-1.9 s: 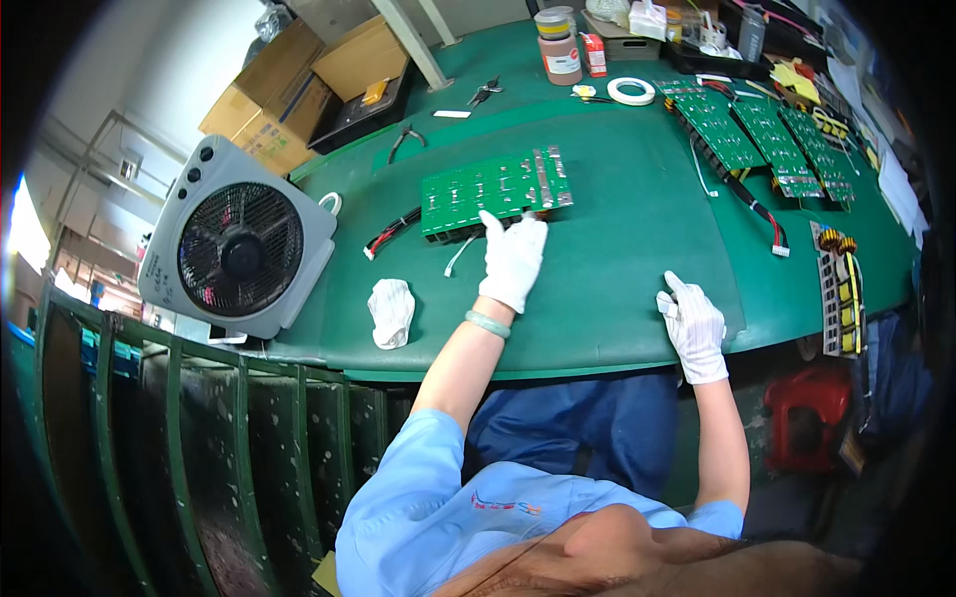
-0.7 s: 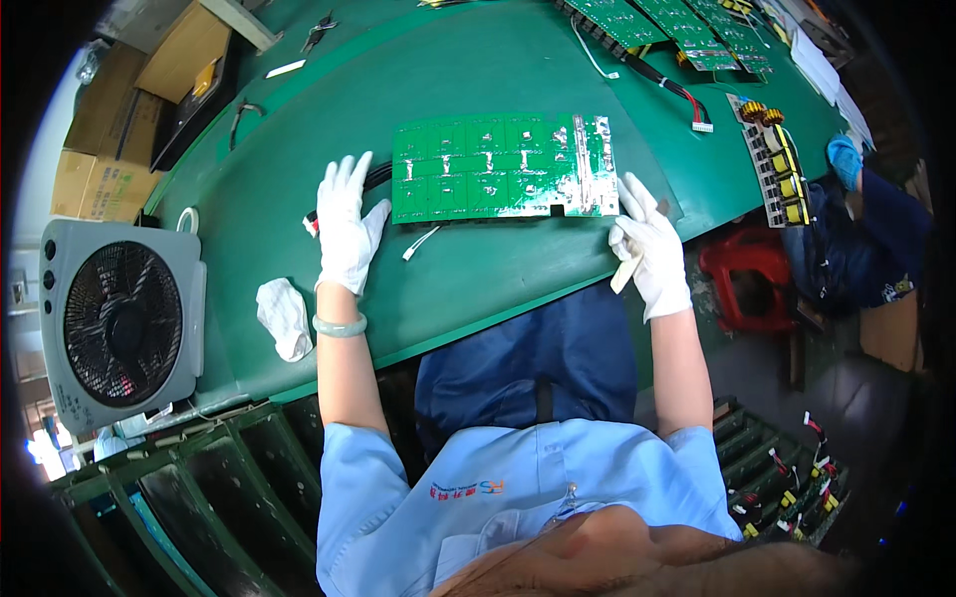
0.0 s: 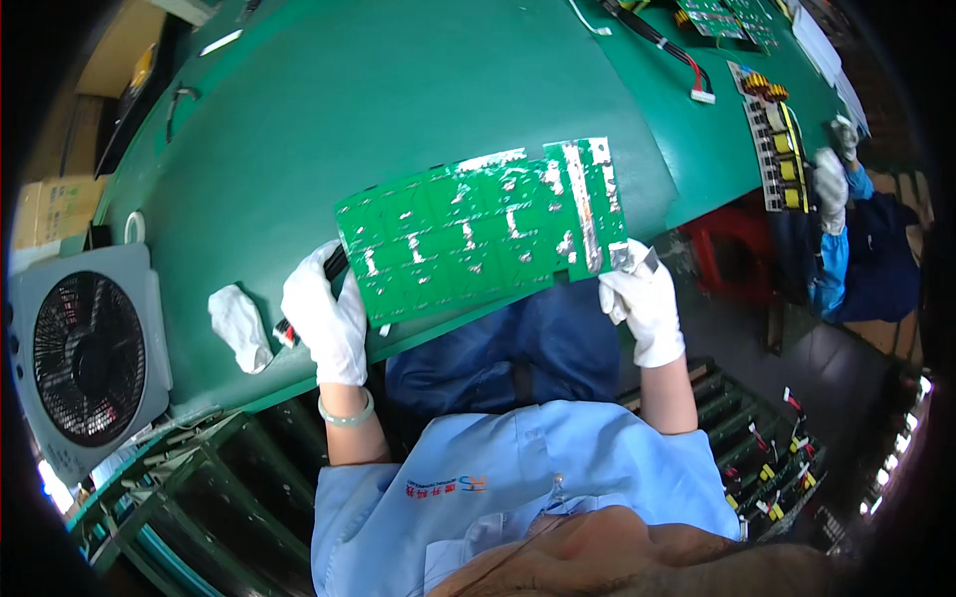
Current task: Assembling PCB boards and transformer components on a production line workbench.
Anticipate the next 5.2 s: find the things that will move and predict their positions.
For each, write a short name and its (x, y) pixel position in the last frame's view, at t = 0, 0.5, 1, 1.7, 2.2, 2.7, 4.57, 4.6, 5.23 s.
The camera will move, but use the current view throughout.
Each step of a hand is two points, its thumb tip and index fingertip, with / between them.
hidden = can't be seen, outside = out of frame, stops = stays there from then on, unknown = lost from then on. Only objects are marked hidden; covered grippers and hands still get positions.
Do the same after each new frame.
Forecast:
green circuit board with transformers and cables: (481, 231) (481, 250) (477, 247) (474, 241) (478, 236) (479, 240) (486, 256) stops
small flat metal hand tool: (648, 264) (620, 298) (599, 301) (588, 293) (592, 290) (588, 294) (591, 306) stops
left hand: (352, 266)/(335, 246) (344, 283)/(324, 271) (341, 281)/(320, 273) (338, 279)/(308, 267) (342, 271)/(322, 264) (340, 279)/(325, 266) (349, 280)/(336, 266) stops
right hand: (604, 270)/(595, 247) (572, 298)/(585, 262) (551, 288)/(568, 255) (545, 283)/(567, 254) (550, 276)/(569, 255) (549, 278)/(569, 254) (559, 279)/(579, 253) stops

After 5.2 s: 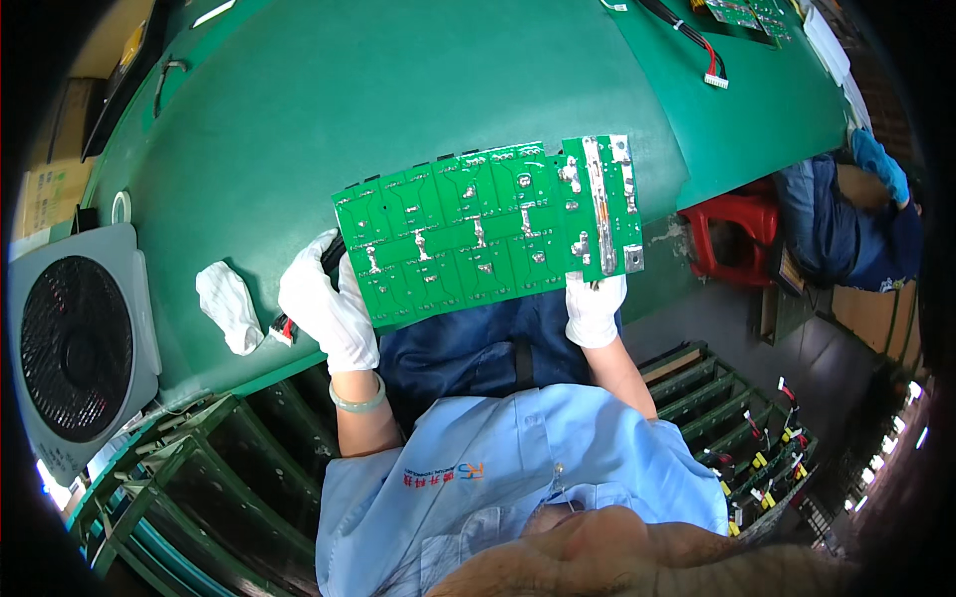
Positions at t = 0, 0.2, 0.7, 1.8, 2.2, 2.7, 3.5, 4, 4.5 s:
green circuit board with transformers and cables: (488, 228) (489, 224) (491, 229) (510, 221) (508, 211) (506, 216) (510, 218) (510, 226) (504, 234)
small flat metal hand tool: (593, 285) (595, 280) (601, 284) (625, 276) (629, 267) (622, 269) (622, 271) (624, 278) (614, 286)
left hand: (337, 259)/(327, 237) (346, 259)/(329, 239) (347, 255)/(334, 231) (391, 268)/(370, 237) (391, 260)/(368, 233) (387, 263)/(366, 235) (386, 267)/(364, 238) (388, 273)/(368, 251) (382, 273)/(363, 250)
right hand: (564, 259)/(585, 233) (565, 257)/(589, 229) (566, 257)/(583, 235) (601, 254)/(619, 233) (600, 247)/(631, 222) (593, 248)/(618, 223) (595, 251)/(620, 226) (600, 255)/(619, 231) (581, 255)/(597, 234)

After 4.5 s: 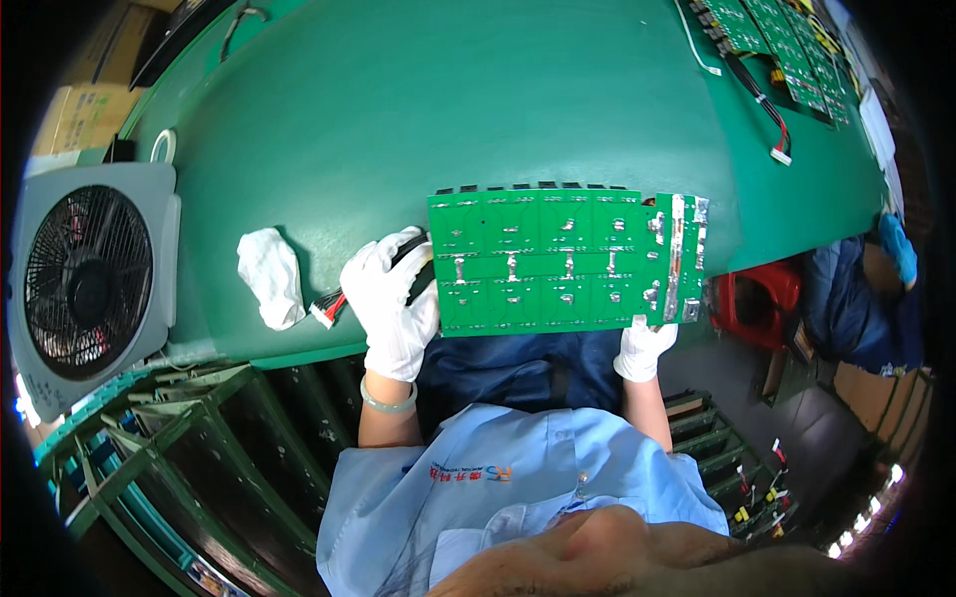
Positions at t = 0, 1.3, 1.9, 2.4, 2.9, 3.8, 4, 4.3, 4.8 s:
green circuit board with transformers and cables: (569, 261) (560, 246) (558, 247) (553, 253) (545, 254) (540, 265) (540, 263) (541, 259) (551, 249)
small flat metal hand tool: (654, 328) (639, 319) (637, 321) (635, 329) (623, 337) hidden hidden hidden (652, 331)
left hand: (446, 274)/(433, 248) (436, 262)/(417, 241) (431, 262)/(414, 235) (432, 274)/(408, 235) (425, 270)/(403, 235) (420, 272)/(400, 235) (419, 272)/(399, 236) (418, 265)/(398, 229) (433, 258)/(421, 231)
right hand: (630, 294)/(648, 277) (613, 288)/(638, 266) (608, 288)/(631, 267) (611, 291)/(629, 274) (603, 303)/(621, 286) (604, 306)/(619, 287) (604, 306)/(619, 286) (604, 305)/(619, 284) (637, 315)/(653, 298)

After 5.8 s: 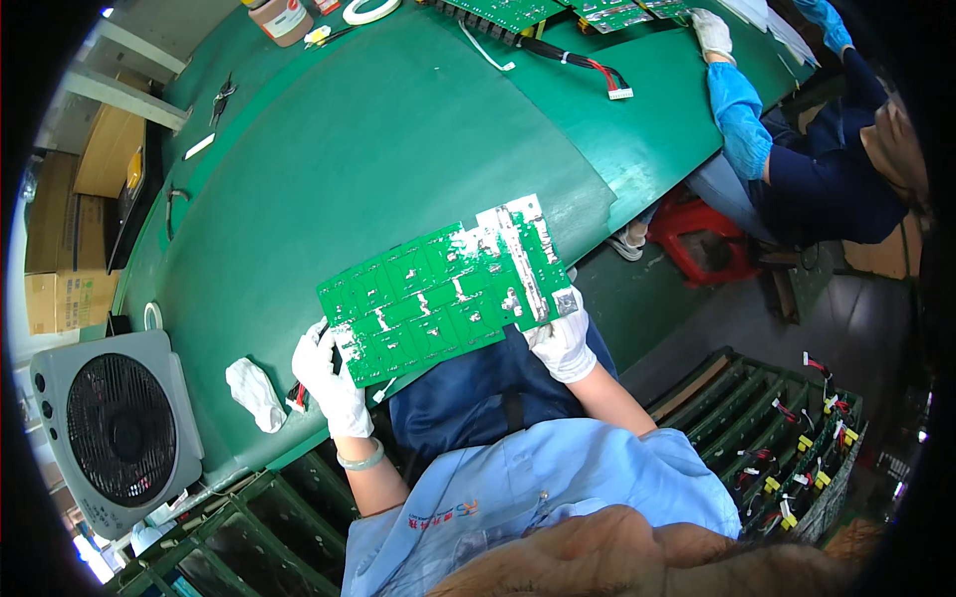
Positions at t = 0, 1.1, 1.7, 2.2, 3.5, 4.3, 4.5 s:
green circuit board with transformers and cables: (448, 291) (437, 322) (447, 313) (443, 301) (446, 301) (454, 300) (456, 299)
right hand: (522, 306)/(524, 286) (503, 340)/(515, 296) (512, 316)/(519, 285) (512, 320)/(514, 291) (526, 310)/(524, 280) stops

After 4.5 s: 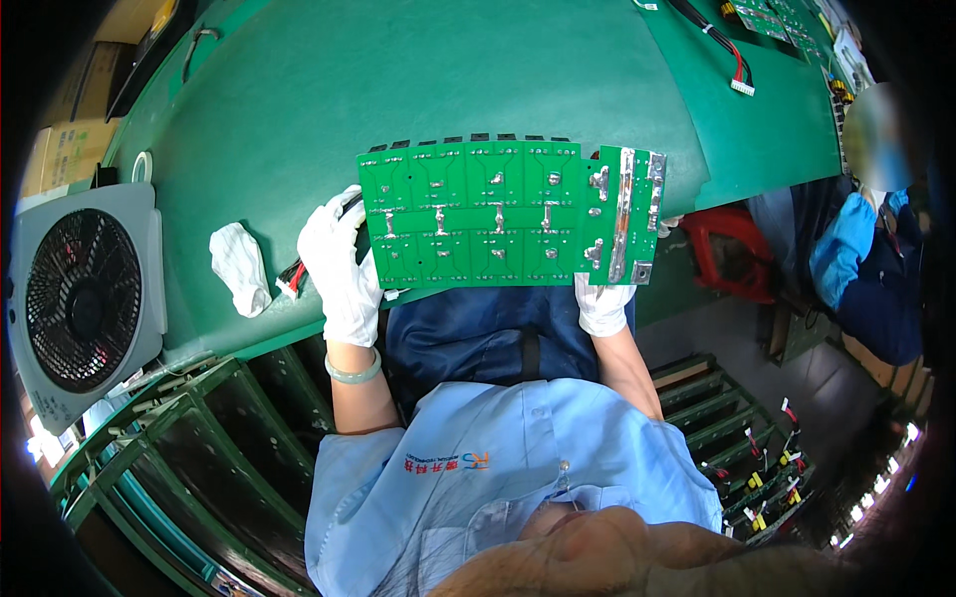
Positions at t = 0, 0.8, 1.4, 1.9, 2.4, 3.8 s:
green circuit board with transformers and cables: (512, 215) (510, 212) (509, 209) (496, 212) (493, 212) (496, 168)
left hand: (397, 229)/(370, 200) (392, 229)/(368, 202) (393, 226)/(372, 203) (403, 227)/(381, 206) (410, 227)/(369, 215) (355, 185)/(340, 181)
right hand: (577, 248)/(599, 226) (576, 245)/(599, 221) (579, 249)/(603, 223) (593, 249)/(623, 223) (604, 243)/(628, 227) (654, 140)/(661, 121)

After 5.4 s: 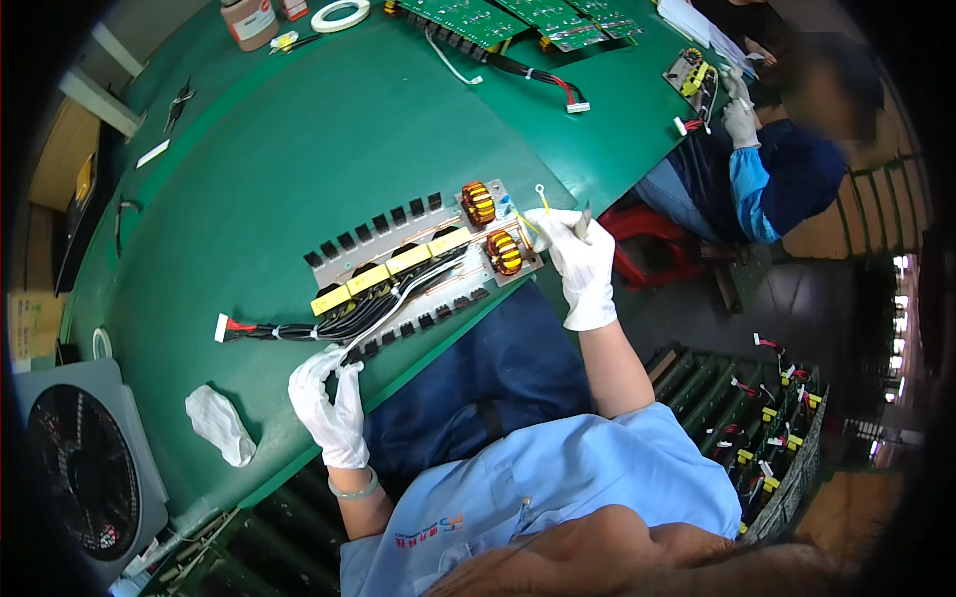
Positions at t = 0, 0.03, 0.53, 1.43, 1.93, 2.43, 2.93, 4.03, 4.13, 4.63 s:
small flat metal hand tool: (583, 222) (584, 222) (614, 191) (637, 232) (595, 292) (604, 293) (584, 314) (547, 336) (543, 339) (533, 346)
left hand: (354, 365)/(339, 357) (354, 365)/(339, 357) (352, 365)/(336, 358) (333, 369)/(318, 359) (444, 366)/(427, 351) (327, 334)/(307, 321) (300, 323)/(300, 303) (372, 329)/(332, 288) (367, 328)/(333, 289) (353, 330)/(318, 272)
right hand: (542, 219)/(534, 216) (543, 219)/(535, 216) (587, 182)/(587, 170) (596, 217)/(592, 201) (563, 278)/(568, 256) (576, 281)/(588, 255) (553, 297)/(557, 274) (520, 325)/(519, 310) (514, 329)/(512, 313) (507, 335)/(502, 321)

